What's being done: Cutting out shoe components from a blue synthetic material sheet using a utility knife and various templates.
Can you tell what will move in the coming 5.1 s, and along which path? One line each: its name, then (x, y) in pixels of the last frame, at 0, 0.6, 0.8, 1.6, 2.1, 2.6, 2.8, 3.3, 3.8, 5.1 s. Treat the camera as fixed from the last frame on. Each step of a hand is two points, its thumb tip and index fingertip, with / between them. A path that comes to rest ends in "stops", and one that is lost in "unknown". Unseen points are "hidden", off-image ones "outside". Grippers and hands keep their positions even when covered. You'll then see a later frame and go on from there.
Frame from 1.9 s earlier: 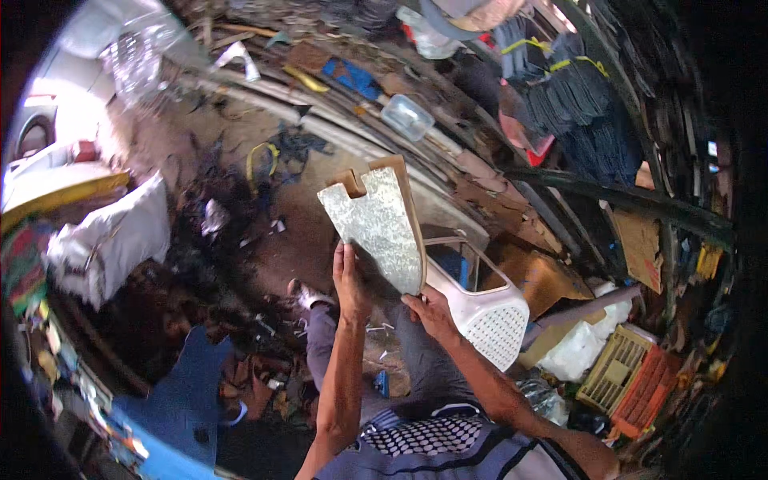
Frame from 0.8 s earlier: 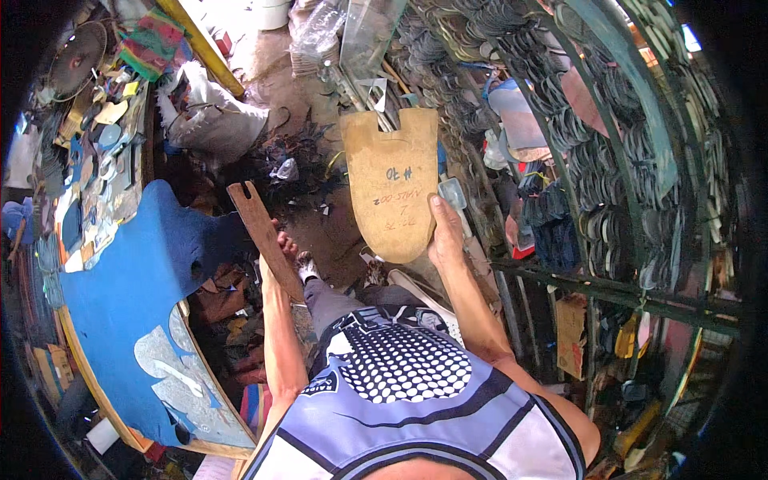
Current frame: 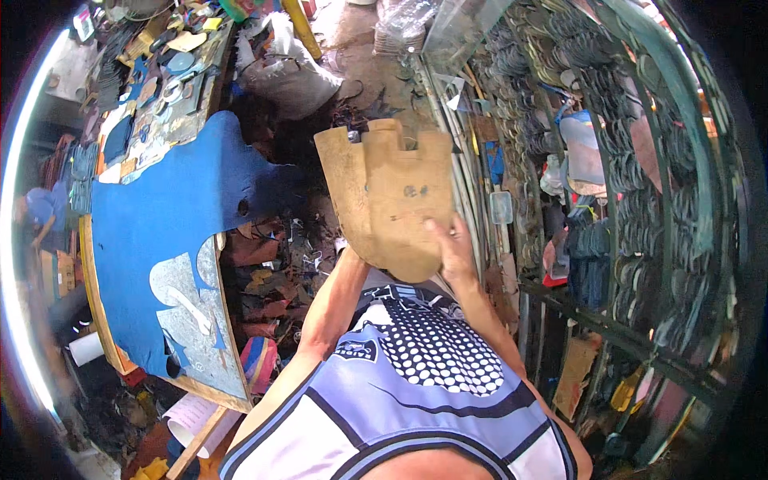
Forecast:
tan notched cardboard template: (410, 202) hidden hidden (488, 233) (449, 212) (403, 177) (389, 188) (371, 177) (317, 187) (159, 155)
metal-faced notched template: (343, 186) (504, 329) (466, 342) hidden hidden hidden hidden (508, 351) hidden hidden
white cigarette: hidden hidden hidden hidden hidden hidden hidden (611, 228) (429, 220) hidden
left hand: (305, 244)/(331, 232) (349, 273)/(342, 267) (341, 270)/(334, 262) (456, 243)/(461, 226) (419, 227)/(424, 209) (380, 201)/(382, 190) (364, 209)/(364, 193) (345, 197)/(346, 184) (299, 211)/(304, 207) (201, 342)/(211, 340)
right hand: (431, 222)/(430, 209) (500, 340)/(506, 337) (464, 363)/(469, 360) (498, 253)/(492, 245) (471, 234)/(469, 226) (452, 241)/(448, 236) (529, 225)/(523, 213) (602, 236)/(602, 225) (426, 224)/(423, 228) (197, 127)/(196, 117)

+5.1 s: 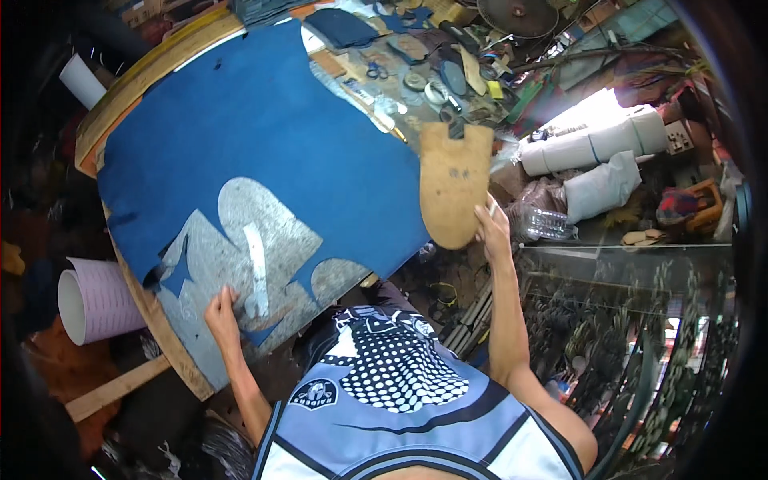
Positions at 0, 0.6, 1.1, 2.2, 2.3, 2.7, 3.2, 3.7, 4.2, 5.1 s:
tan notched cardboard template: (455, 184) (393, 93) stops
large blue synthetic sheet: (246, 144) (246, 144) (246, 144) (289, 160) (291, 158) (296, 161) (275, 173) (280, 176) (273, 169) (243, 162)
cream curved template with writing: (257, 266) (257, 266) (254, 250) (266, 196) (264, 181) (159, 112) (153, 131) (167, 153) (190, 137) (160, 126)
left hand: (226, 289)/(234, 295) (265, 294)/(246, 292) (262, 287)/(249, 276) (272, 187)/(280, 182) (270, 169)/(275, 163) (163, 97)/(168, 89) (159, 122)/(165, 117) (173, 144)/(180, 138) (194, 126)/(202, 129) (148, 94)/(152, 98)
right hand: (477, 207)/(477, 189) (418, 109)/(417, 100) (440, 159)/(440, 149) (482, 251)/(483, 247) (484, 247)/(483, 241) (405, 204)/(412, 198) (383, 225)/(386, 220) (405, 260)/(413, 256) (420, 279)/(422, 274) (372, 229)/(373, 215)

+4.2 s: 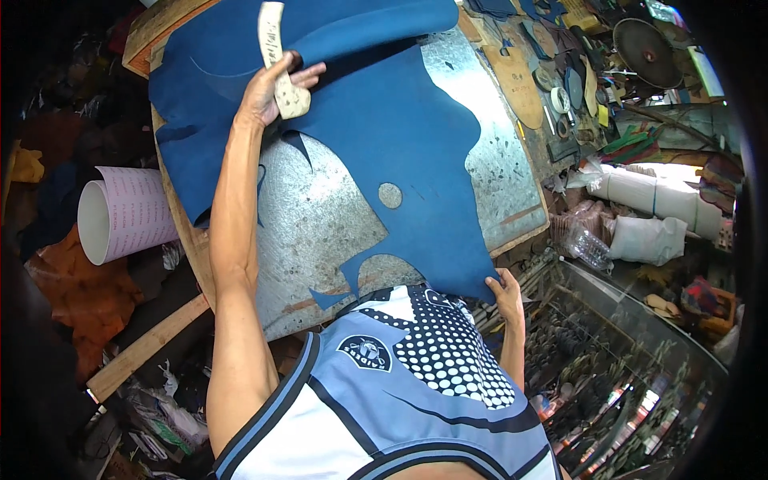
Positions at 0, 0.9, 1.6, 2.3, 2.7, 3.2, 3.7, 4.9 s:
large blue synthetic sheet: (366, 120) (331, 103) (288, 58) stops
cream curved template with writing: (277, 62) (234, 40) (496, 118) (498, 103) (498, 103) (498, 103) (498, 103) hidden
gray curved strip template: hidden hidden hidden (518, 68) (523, 64) (551, 45) (567, 36) (509, 100)
left hand: (289, 52)/(299, 57) (228, 1)/(230, 7) (414, 179)/(400, 156) (420, 192)/(392, 175) (420, 192)/(394, 174) (421, 193)/(394, 175) (417, 192)/(395, 173) (419, 197)/(400, 174)
right hand: (488, 279)/(489, 274) (467, 223)/(470, 208) (522, 146)/(514, 139) (531, 64)/(530, 63) (528, 56)/(527, 57) (567, 33)/(564, 34) (589, 23)/(585, 23) (509, 39)/(513, 39)

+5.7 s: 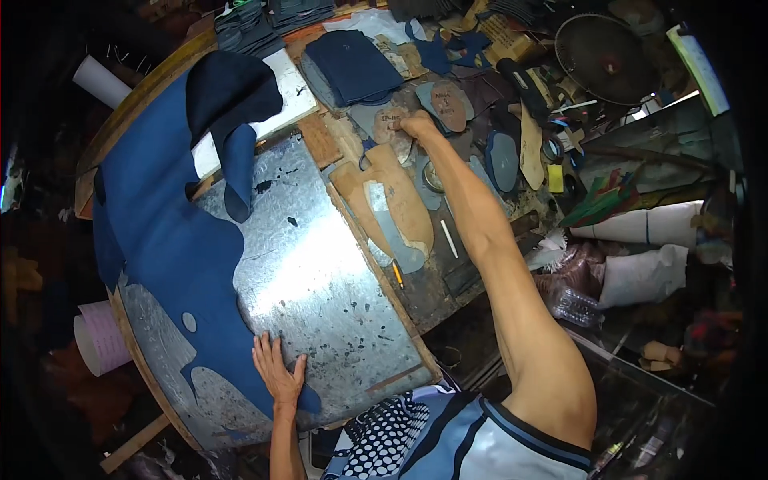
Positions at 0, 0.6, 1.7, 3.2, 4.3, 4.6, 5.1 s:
curved metal template with stained end: hidden hidden hidden hidden (327, 88) (296, 195) (300, 236)
brown oval labeled template: (390, 124) (388, 124) (374, 129) stops
right hand: (384, 128)/(405, 125) (385, 128)/(403, 122) (382, 77)/(395, 80) (335, 91)/(336, 83) (321, 83)/(325, 82) (303, 184)/(301, 188) (338, 116)/(349, 99)

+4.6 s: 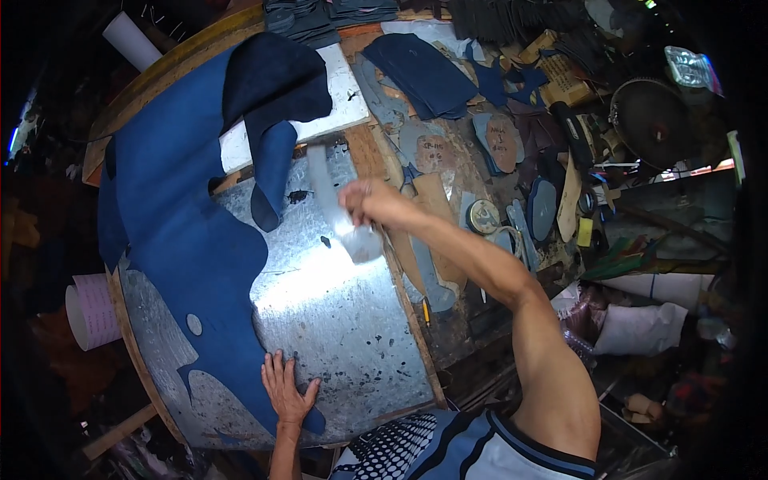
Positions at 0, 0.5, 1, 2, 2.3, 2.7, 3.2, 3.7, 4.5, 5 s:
curved metal template with stained end: (335, 206) (332, 250) (332, 250) (332, 250) (332, 250) (332, 250) (332, 250) (332, 250) (323, 318) (355, 287)
curved shiny metal template: hidden hidden (393, 117) (388, 68) (388, 64) (383, 76) (333, 241) (335, 257) (315, 351) (328, 390)
right hand: (347, 199)/(343, 203) (389, 127)/(403, 110) (390, 121)/(402, 112) (419, 84)/(413, 82) (421, 81)/(415, 79) (423, 87)/(416, 84) (382, 263)/(377, 252) (357, 313)/(356, 289) (336, 372)/(332, 359) (365, 330)/(376, 311)

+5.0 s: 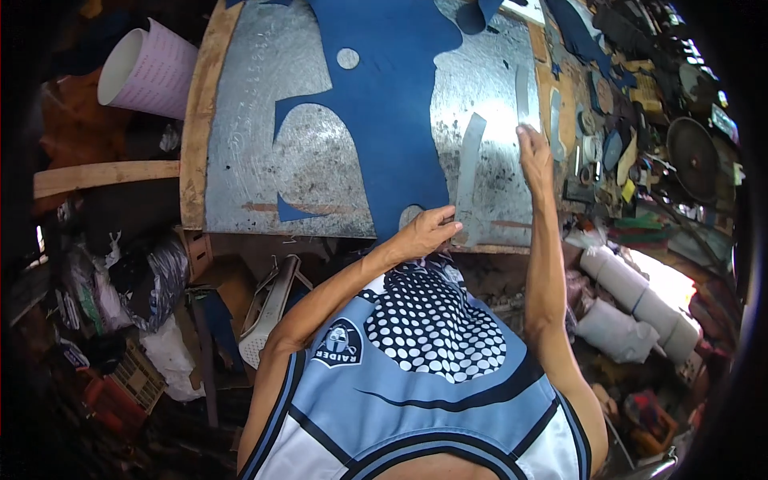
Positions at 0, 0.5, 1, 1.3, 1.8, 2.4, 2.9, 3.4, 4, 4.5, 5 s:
curved shiny metal template: (467, 174) (491, 228) (505, 256) (516, 213) (385, 154) (382, 156) (386, 163) (384, 158) (384, 156) (383, 155) (363, 163)
left hand: (461, 226)/(458, 228) (440, 214)/(438, 212) (454, 209)/(457, 169) (442, 269)/(452, 243) (360, 251)/(358, 242) (380, 158)/(359, 125) (380, 160)/(359, 125) (379, 157)/(359, 123) (381, 156)/(358, 120) (385, 160)/(361, 125) (359, 162)/(338, 126)
right hand: (521, 134)/(524, 129) (488, 245)/(469, 238) (512, 273)/(490, 258) (520, 223)/(517, 211) (404, 186)/(404, 168) (402, 186)/(404, 168) (409, 210)/(409, 183) (413, 206)/(408, 184) (414, 203)/(407, 184) (413, 207)/(410, 186) (394, 210)/(390, 189)

